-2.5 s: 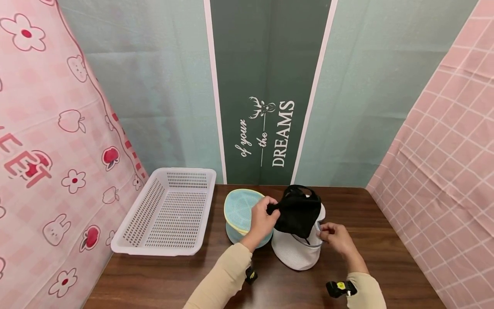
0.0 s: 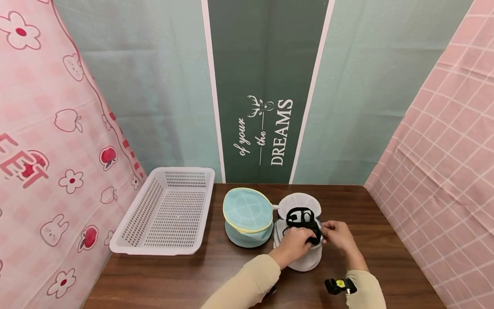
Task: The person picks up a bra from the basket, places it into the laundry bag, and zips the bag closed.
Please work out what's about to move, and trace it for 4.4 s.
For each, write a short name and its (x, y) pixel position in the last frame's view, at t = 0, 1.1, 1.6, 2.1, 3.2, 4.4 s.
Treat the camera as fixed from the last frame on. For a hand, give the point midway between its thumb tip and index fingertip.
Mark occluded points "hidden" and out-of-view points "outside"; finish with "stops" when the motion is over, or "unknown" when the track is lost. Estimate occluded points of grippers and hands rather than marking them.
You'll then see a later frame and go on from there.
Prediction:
left hand: (319, 242) (310, 236) (314, 243) (317, 247) (287, 233) (288, 234)
right hand: (329, 232) (324, 229) (324, 232) (329, 232) (329, 231) (321, 223)

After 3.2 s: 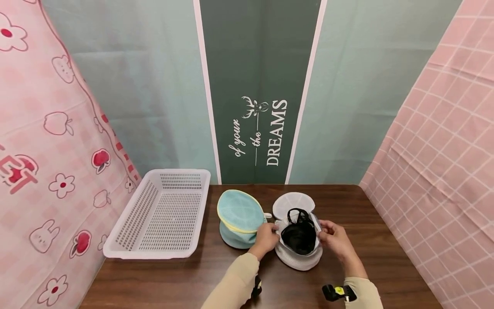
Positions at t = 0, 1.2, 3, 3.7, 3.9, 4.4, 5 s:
left hand: (283, 233) (284, 234) (292, 226) (290, 229) stops
right hand: (325, 231) (317, 223) (296, 239) (303, 235) (308, 227) (301, 238) (296, 243)

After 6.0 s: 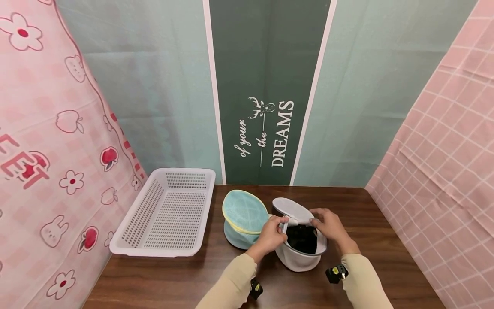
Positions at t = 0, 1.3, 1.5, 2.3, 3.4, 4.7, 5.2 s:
right hand: (317, 218) (316, 217) (319, 215) (327, 210) (333, 207) (343, 224) (338, 233)

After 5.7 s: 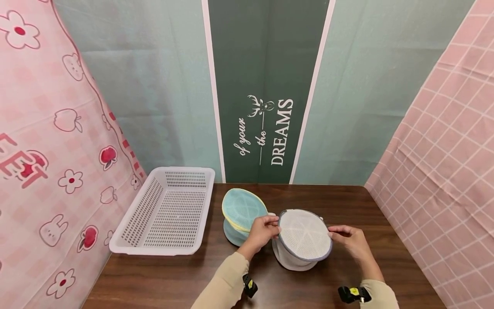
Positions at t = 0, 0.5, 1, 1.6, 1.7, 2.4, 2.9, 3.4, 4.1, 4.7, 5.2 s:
white mesh laundry bag with gray trim: (303, 239) (303, 240) (304, 241) (303, 241) (303, 241) (298, 240) (298, 240) (297, 237) (294, 231) stops
left hand: (286, 226) (286, 228) (286, 228) (287, 216) (289, 214) (305, 210) (305, 212) (298, 209) (281, 206) (276, 207) (276, 206)
right hand: (337, 233) (331, 218) (331, 224) (332, 223) (332, 222) (325, 218) (322, 216) (325, 219) (328, 221) stops

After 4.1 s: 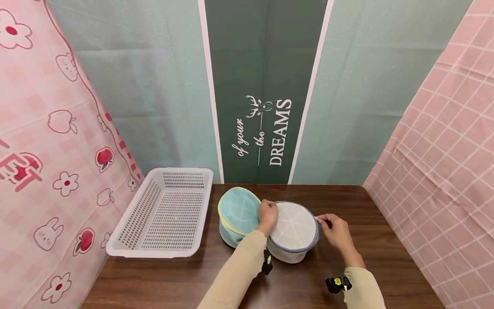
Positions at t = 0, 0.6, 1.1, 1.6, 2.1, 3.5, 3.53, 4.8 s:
left hand: (279, 207) (274, 208) (275, 207) (290, 200) (310, 206) (299, 210) (297, 209) (274, 206)

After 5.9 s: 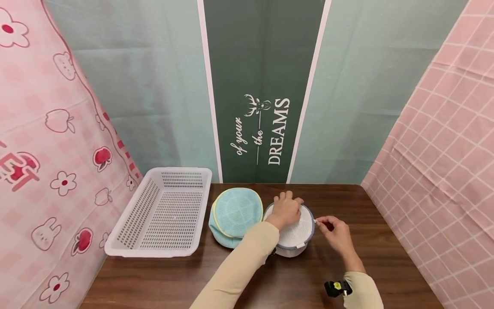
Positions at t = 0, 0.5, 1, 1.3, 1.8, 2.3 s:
left hand: (307, 207) (310, 213) (308, 212) (304, 211) (289, 204) unknown

